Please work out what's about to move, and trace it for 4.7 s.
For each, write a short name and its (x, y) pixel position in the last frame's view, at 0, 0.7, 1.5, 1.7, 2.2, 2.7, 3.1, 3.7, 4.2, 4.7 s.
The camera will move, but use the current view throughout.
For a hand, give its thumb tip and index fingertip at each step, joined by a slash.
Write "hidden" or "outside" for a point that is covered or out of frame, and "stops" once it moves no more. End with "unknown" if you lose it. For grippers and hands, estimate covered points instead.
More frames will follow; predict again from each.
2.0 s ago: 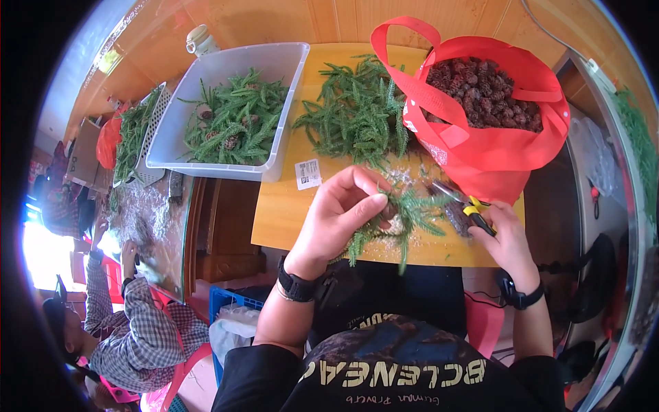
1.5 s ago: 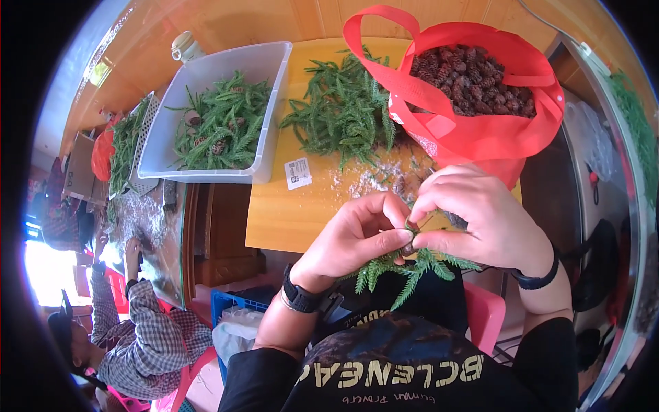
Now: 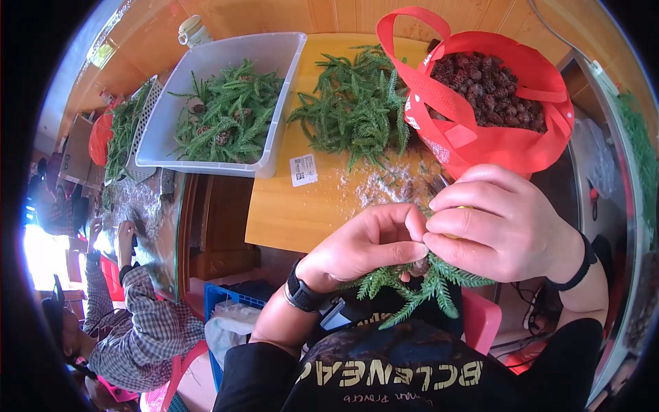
green pine sprig with pine cone: (420, 276) (426, 262) (430, 272) (432, 272) (434, 272) (433, 272) (439, 230) (429, 266) (433, 264) (428, 240)
left hand: (424, 247)/(421, 245) (429, 242)/(424, 237) (432, 249)/(427, 241) (434, 250)/(430, 242) (437, 250)/(430, 245) (431, 251)/(428, 244) (430, 239)/(431, 236) (432, 249)/(429, 242) (432, 249)/(426, 244) (429, 241)/(424, 234)
right hand: (451, 245)/(443, 238) (461, 238)/(457, 226) (470, 236)/(470, 230) (472, 237)/(474, 232) (470, 242)/(475, 236) (469, 242)/(473, 229) (473, 243)/(481, 231) (471, 238)/(479, 229) (468, 238)/(470, 220) (468, 227)/(480, 215)

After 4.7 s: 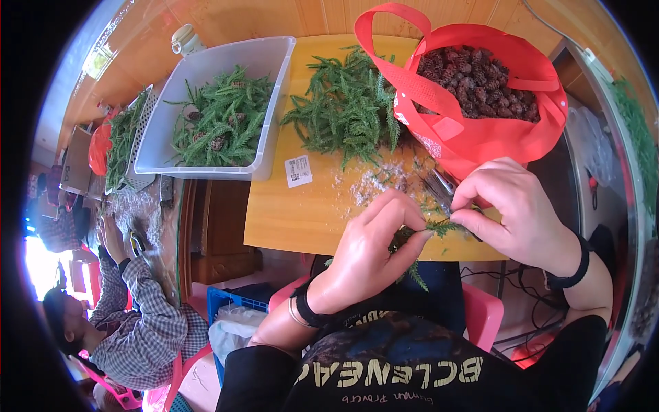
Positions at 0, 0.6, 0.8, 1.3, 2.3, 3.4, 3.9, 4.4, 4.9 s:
green pine sprig with pine cone: (420, 235) (426, 219) (427, 232) (425, 234) (400, 226) (406, 224) (407, 226) (402, 237) (414, 256)
yellow and black needle-nose pliers: (453, 198) (453, 198) (453, 198) (462, 204) (484, 221) (482, 214) (481, 220) (486, 238) (493, 260)
left hand: (422, 236)/(417, 229) (419, 225)/(416, 222) (420, 231)/(412, 221) (417, 234)/(411, 211) (415, 236)/(399, 207) (407, 220)/(404, 203) (406, 226)/(402, 211) (412, 239)/(414, 222) (422, 265)/(423, 252)
right hand: (461, 220)/(472, 208) (481, 208)/(473, 188) (483, 211)/(481, 188) (466, 223)/(476, 209) (488, 260)/(505, 235) (488, 247)/(515, 232) (489, 262)/(516, 236) (499, 274)/(517, 249) (516, 277)/(504, 290)

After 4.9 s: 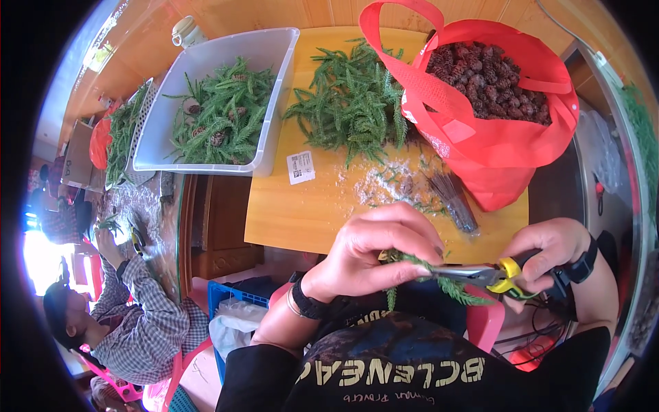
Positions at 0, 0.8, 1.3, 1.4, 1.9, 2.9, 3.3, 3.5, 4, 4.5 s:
green pine sprig with pine cone: (417, 266) (405, 250) (402, 252) (401, 253) (408, 253) (405, 256) (402, 248) (402, 247) (396, 240) (399, 240)
yellow and black needle-nose pliers: (498, 276) (488, 235) (482, 234) (481, 236) (487, 239) (482, 237) (490, 227) (489, 224) stops
left hand: (425, 275)/(427, 261) (407, 255)/(400, 235) (409, 249)/(400, 234) (409, 250)/(401, 234) (412, 244)/(406, 235) (410, 250)/(399, 234) (413, 262)/(398, 237) (415, 260)/(400, 236) (414, 249)/(399, 228) (418, 247)/(402, 223)
right hand: (519, 288)/(507, 298) (488, 265)/(510, 243) (485, 257)/(508, 242) (485, 256)/(509, 244) (494, 261)/(512, 247) (483, 262)/(510, 241) (496, 241)/(515, 222) (499, 236)/(515, 218) (492, 238)/(512, 224) (491, 237)/(513, 223)

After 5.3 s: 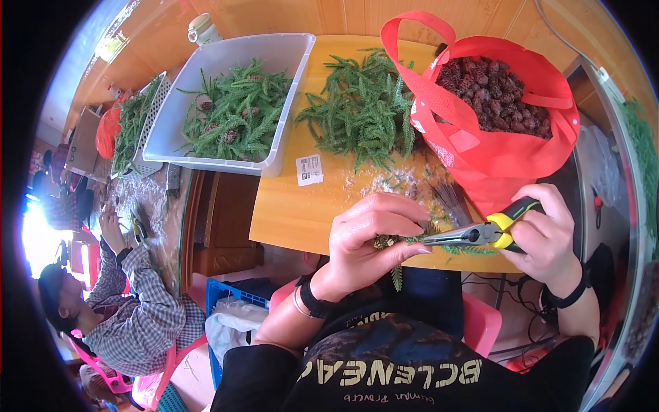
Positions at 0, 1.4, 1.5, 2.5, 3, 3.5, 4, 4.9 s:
green pine sprig with pine cone: (407, 243) (408, 202) (408, 202) (405, 200) (400, 199) (398, 201) (387, 203) (353, 233)
yellow and black needle-nose pliers: (492, 233) (484, 205) (485, 204) (445, 225) (438, 221) (426, 219) (409, 213) (380, 226)
left hand: (430, 254)/(413, 233) (423, 226)/(412, 185) (421, 223)/(410, 184) (398, 206)/(393, 187) (401, 210)/(392, 197) (398, 212)/(391, 198) (385, 209)/(376, 204) (348, 220)/(344, 221)
right hand: (501, 241)/(519, 229) (482, 238)/(498, 217) (482, 238)/(496, 218) (449, 262)/(439, 239) (437, 262)/(430, 233) (425, 261)/(433, 246) (414, 249)/(428, 239) (383, 248)/(388, 255)

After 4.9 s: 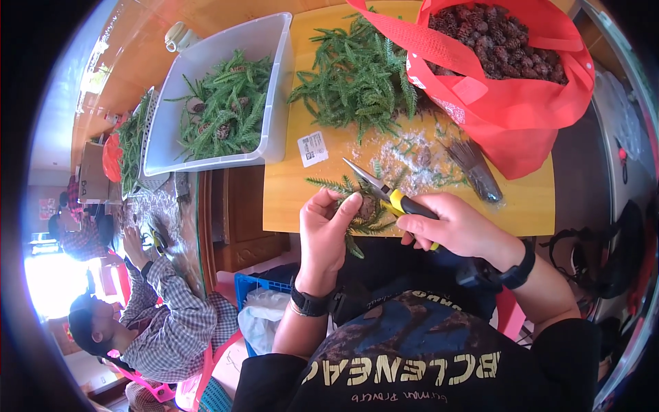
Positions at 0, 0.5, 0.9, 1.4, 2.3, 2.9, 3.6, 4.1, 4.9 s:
green pine sprig with pine cone: (364, 208) (369, 202) (355, 208) (368, 205) (383, 211) (370, 210) (365, 183) (374, 175) (202, 107)
yellow and black needle-nose pliers: (392, 197) (403, 188) (427, 173) (443, 166) (428, 141) (427, 183) (528, 180) (519, 191) (517, 194)
left hand: (357, 195)/(353, 196) (360, 192)/(356, 189) (335, 203)/(333, 193) (354, 218)/(350, 204) (372, 208)/(374, 197) (342, 174)/(365, 166) (339, 158)/(348, 149) (347, 158)/(354, 153) (168, 89)/(184, 79)
right hand: (398, 221)/(406, 228) (408, 217)/(422, 210) (442, 190)/(440, 192) (445, 207)/(445, 190) (440, 182)/(420, 183) (479, 188)/(416, 199) (534, 207)/(542, 207) (528, 224)/(533, 209) (528, 225)/(534, 205)

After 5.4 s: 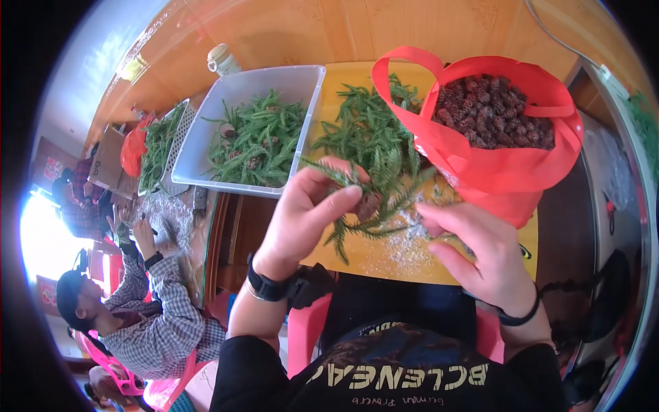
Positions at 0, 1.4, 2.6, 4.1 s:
green pine sprig with pine cone: (369, 204) (238, 109) hidden hidden
small brown pine cone: (420, 213) (420, 213) hidden (395, 222)
left hand: (352, 192)/(357, 181) (200, 106)/(210, 103) (414, 223)/(427, 215) (407, 238)/(401, 207)
right hand: (439, 246)/(429, 213) (472, 240)/(469, 233) (446, 207)/(448, 207) (435, 220)/(423, 208)

